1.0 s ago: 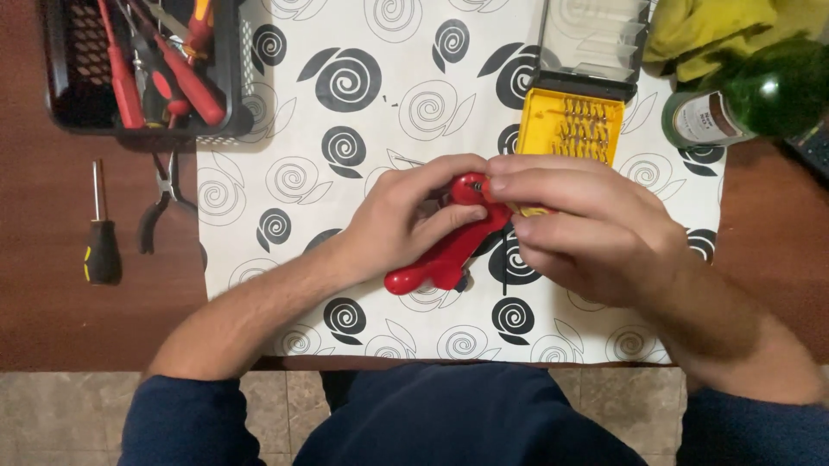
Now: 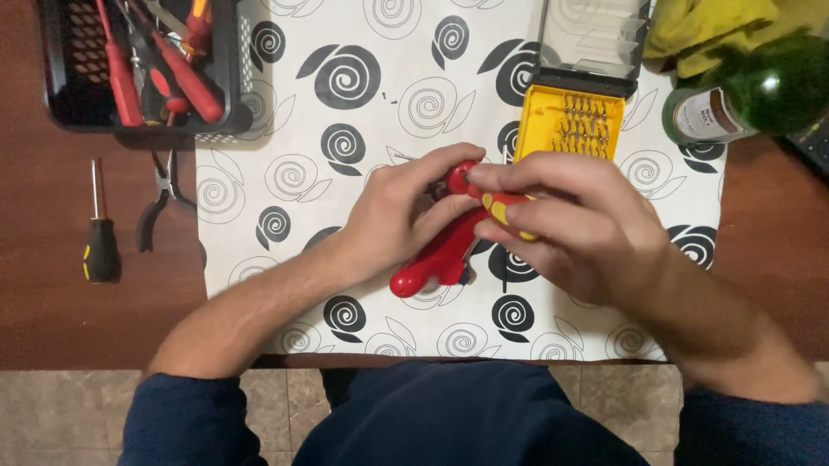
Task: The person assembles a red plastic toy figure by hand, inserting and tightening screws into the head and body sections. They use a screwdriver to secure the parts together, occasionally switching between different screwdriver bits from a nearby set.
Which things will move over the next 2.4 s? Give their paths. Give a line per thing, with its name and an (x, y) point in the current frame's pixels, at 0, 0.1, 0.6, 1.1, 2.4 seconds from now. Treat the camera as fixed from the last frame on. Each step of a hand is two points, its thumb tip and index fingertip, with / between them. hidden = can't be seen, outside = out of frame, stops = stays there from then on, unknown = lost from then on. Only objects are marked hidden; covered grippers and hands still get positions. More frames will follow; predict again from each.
red and yellow screwdriver: (505, 210) (499, 204) (515, 184) (509, 175) (521, 166)
right hand: (480, 234)/(509, 212) (481, 228)/(508, 196) (490, 194)/(500, 170) (504, 180)/(508, 138) (503, 182)/(502, 172)

